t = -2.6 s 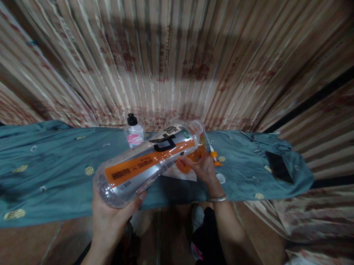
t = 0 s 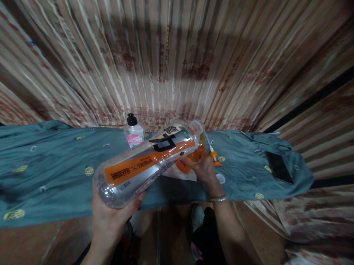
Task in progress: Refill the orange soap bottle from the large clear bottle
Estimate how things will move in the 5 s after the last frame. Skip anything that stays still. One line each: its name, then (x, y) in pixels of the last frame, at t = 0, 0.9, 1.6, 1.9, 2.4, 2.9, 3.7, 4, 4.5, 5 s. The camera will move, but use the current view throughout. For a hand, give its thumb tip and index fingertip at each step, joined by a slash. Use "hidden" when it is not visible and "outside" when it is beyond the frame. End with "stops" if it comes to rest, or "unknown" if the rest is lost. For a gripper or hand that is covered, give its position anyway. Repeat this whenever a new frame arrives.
left hand: (143, 190)/(117, 166) (143, 190)/(118, 165) (144, 189)/(119, 166) (144, 188)/(119, 164) (144, 188)/(118, 165) (145, 187)/(120, 165) (145, 187)/(119, 165) (143, 189)/(118, 165) (143, 189)/(120, 165) (145, 185)/(128, 164)

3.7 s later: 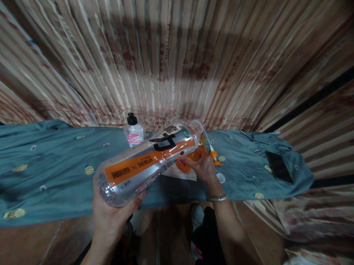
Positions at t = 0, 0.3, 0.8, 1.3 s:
left hand: (145, 187)/(119, 164) (143, 189)/(118, 165) (144, 188)/(120, 164) (146, 184)/(128, 163)

